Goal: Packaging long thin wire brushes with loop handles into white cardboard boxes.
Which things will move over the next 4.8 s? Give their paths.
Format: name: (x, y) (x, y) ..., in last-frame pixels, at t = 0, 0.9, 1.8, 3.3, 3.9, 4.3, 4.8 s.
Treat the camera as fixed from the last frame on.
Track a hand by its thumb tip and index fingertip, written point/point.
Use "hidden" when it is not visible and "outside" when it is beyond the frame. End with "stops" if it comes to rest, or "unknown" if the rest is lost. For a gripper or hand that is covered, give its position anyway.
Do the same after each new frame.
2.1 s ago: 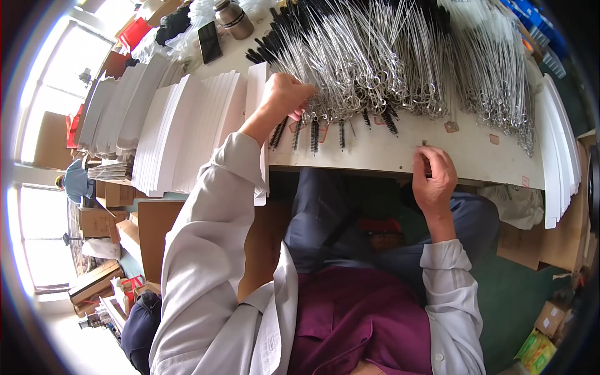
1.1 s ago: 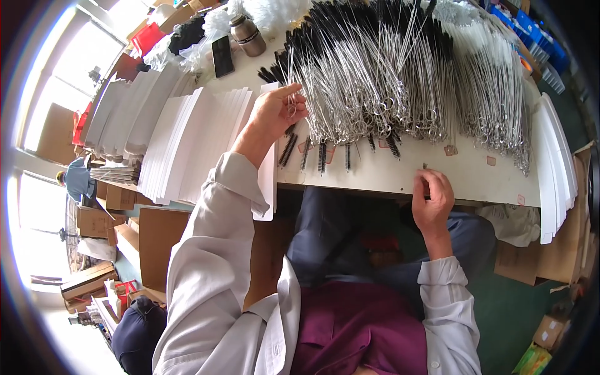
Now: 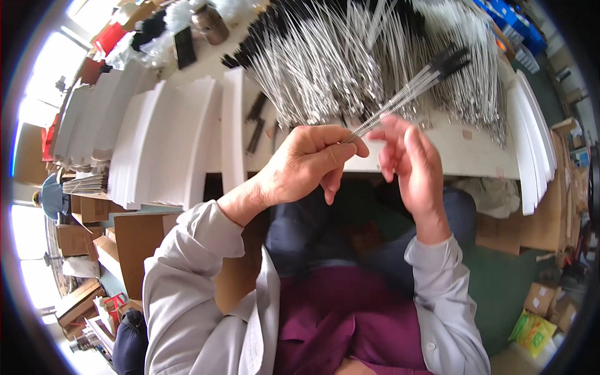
bunch of black-bristled wire brushes: (403, 97) (442, 161) (445, 165) (462, 133) stops
left hand: (352, 144)/(361, 153) (357, 169)/(369, 181) (367, 183)/(368, 199) (410, 135)/(411, 129) (420, 131)/(417, 129) (416, 137)/(413, 129) (442, 124)/(436, 122)
right hand: (412, 127)/(385, 119) (459, 148)/(443, 141) (459, 150)/(443, 147) (460, 134)/(445, 135) (456, 135)/(441, 137) stops

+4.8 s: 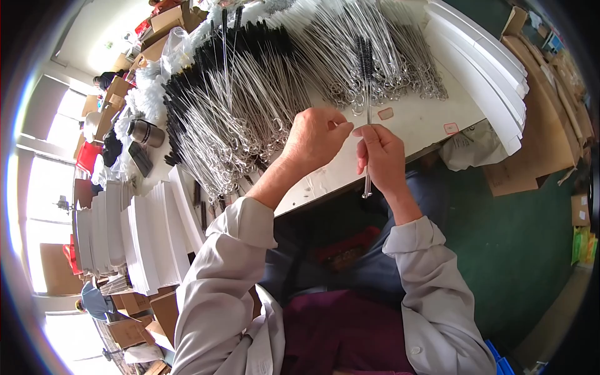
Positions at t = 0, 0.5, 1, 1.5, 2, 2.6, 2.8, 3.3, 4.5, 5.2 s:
bunch of black-bristled wire brushes: (367, 118) (369, 117) (369, 116) (368, 117) (367, 115) (335, 67) (336, 70) (335, 74) (266, 105) (297, 190)
bunch of white-bristled wire brushes: hidden hidden hidden (312, 60) (304, 33) (293, 22) (289, 12) outside (244, 163) (299, 211)
left hand: (342, 124)/(339, 125) (339, 110)/(327, 111) (330, 104)/(324, 108) (330, 87)/(329, 83) (316, 46)/(309, 45) (293, 17)/(291, 22) (281, 12)/(283, 17) (152, 18)/(175, 3) (138, 112)/(156, 114) (235, 157)/(232, 165)
right hand: (365, 128)/(353, 136) (365, 126)/(353, 136) (365, 127)/(352, 137) (364, 128)/(352, 137) (365, 126)/(353, 137) (333, 57)/(325, 67) (333, 57)/(325, 65) (330, 59)/(322, 67) (291, 128)/(290, 149) (314, 207)/(309, 222)

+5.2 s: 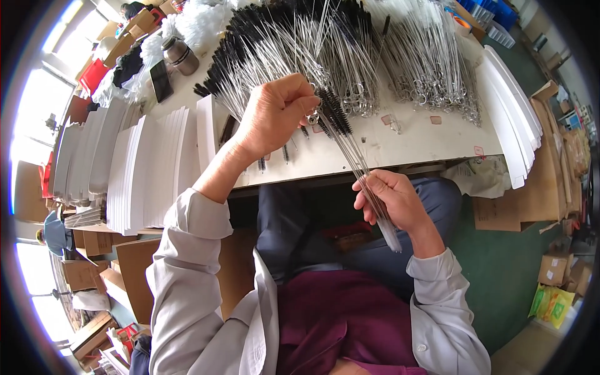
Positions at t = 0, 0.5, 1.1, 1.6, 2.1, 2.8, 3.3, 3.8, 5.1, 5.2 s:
bunch of black-bristled wire brushes: (356, 155) (349, 166) (344, 182) (347, 187) (357, 189) (355, 196) (345, 201) (322, 212) (311, 222) (313, 223)
bunch of white-bristled wire brushes: (358, 173) (356, 184) (348, 192) (351, 197) (363, 199) (363, 207) (355, 213) (336, 224) (326, 233) (328, 235)
long white cardboard box: (206, 141) (206, 141) (206, 141) (206, 141) (209, 157) (210, 169) (183, 175) (195, 160) (200, 162) (205, 158)
left hand: (315, 100)/(307, 107) (301, 114)/(299, 119) (295, 138)/(292, 135) (290, 179)/(289, 171) (227, 178)/(200, 178) (216, 193)/(220, 186) (211, 199)/(210, 176) (231, 159)/(225, 142) (231, 163)/(240, 148) (235, 162)/(246, 147)
right hand: (370, 175)/(356, 189) (365, 190)/(353, 203) (358, 198)/(350, 218) (361, 199)/(360, 223) (369, 198)/(365, 216) (366, 206)/(366, 222) (360, 215)/(362, 233) (342, 229)/(344, 239) (333, 234)/(328, 249) (334, 234)/(330, 249)

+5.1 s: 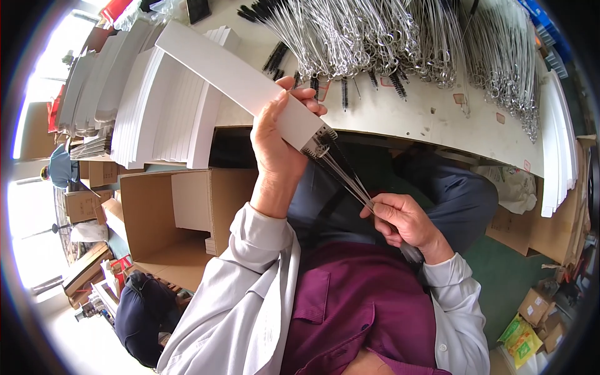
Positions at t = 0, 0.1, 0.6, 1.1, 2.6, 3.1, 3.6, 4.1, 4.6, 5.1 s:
bunch of black-bristled wire brushes: (354, 184) (356, 186) (375, 176) (374, 164) hidden hidden hidden hidden hidden hidden
bunch of white-bristled wire brushes: (367, 201) (369, 203) (388, 197) (386, 176) (403, 175) (400, 175) (388, 172) hidden hidden hidden
long white cardboard box: (244, 84) (252, 80) (312, 96) (298, 101) (357, 194) (353, 195) (358, 196) (371, 189) (372, 188) (374, 193)
left hand: (280, 94)/(290, 80) (285, 94)/(299, 81) (341, 123)/(354, 117) (325, 110)/(340, 106) (365, 201)/(366, 172) (362, 200)/(364, 172) (361, 204)/(362, 174) (363, 204)/(362, 171) (368, 206)/(373, 161) (378, 209)/(381, 171)
right hand: (376, 204)/(365, 218) (377, 204)/(367, 219) (371, 175)/(368, 189) (398, 179)/(392, 183) (419, 176)/(414, 166) (416, 176)/(418, 166) (401, 175)/(400, 168) (381, 191)/(385, 171) (393, 194)/(383, 182) (388, 195)/(392, 175)

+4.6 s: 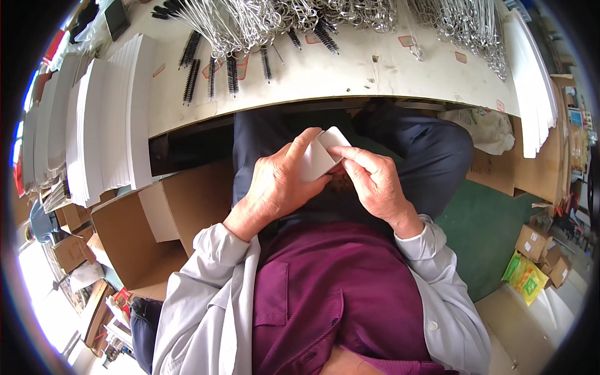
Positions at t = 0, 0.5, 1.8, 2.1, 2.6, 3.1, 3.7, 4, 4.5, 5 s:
long white cardboard box: (313, 163) (318, 168) (320, 167) (320, 169) (320, 167) (315, 161) (107, 116) (92, 114) hidden hidden
left hand: (324, 179)/(317, 130) (335, 180)/(329, 138) (331, 177)/(320, 146) (331, 177)/(320, 146) (329, 176)/(316, 142) (325, 175)/(310, 144) (113, 126)/(105, 121) (101, 109)/(92, 107) (181, 84)/(172, 68) (193, 75)/(180, 63)
right hand: (346, 161)/(333, 150) (343, 162)/(342, 139) (336, 152)/(337, 159) (334, 155)/(338, 160) (321, 170)/(324, 138) (324, 159)/(321, 133) (336, 74)/(335, 70) (338, 74)/(336, 70) (439, 83)/(441, 81) (515, 126)/(531, 119)

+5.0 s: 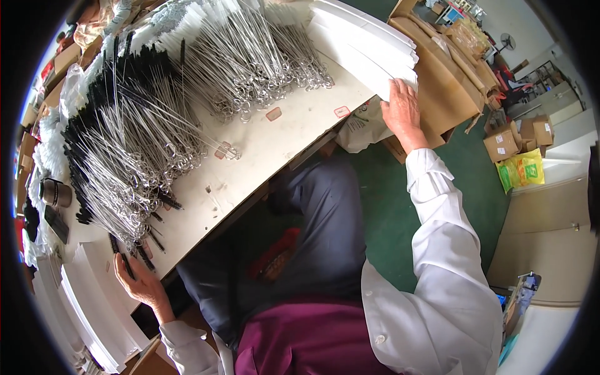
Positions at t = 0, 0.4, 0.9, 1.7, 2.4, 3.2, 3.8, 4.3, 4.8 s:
long white cardboard box: (361, 54) (365, 53) (200, 161) (180, 254) (178, 259) (185, 259) (202, 249) (205, 242) (185, 224)
left hand: (129, 260)/(116, 255) (130, 259)/(118, 253) (188, 292)/(180, 286) (208, 247)/(188, 214) (205, 245)/(193, 219) (215, 251)/(199, 223) (218, 257)/(198, 228) (215, 258)/(189, 229) (202, 228)/(178, 206)
right hand: (384, 101)/(392, 80) (395, 97)/(405, 77) (305, 194)/(306, 148) (244, 222)/(236, 198) (229, 225)/(231, 213) (239, 229)/(230, 202) (247, 234)/(223, 210) (242, 233)/(214, 209) (225, 201)/(202, 184)

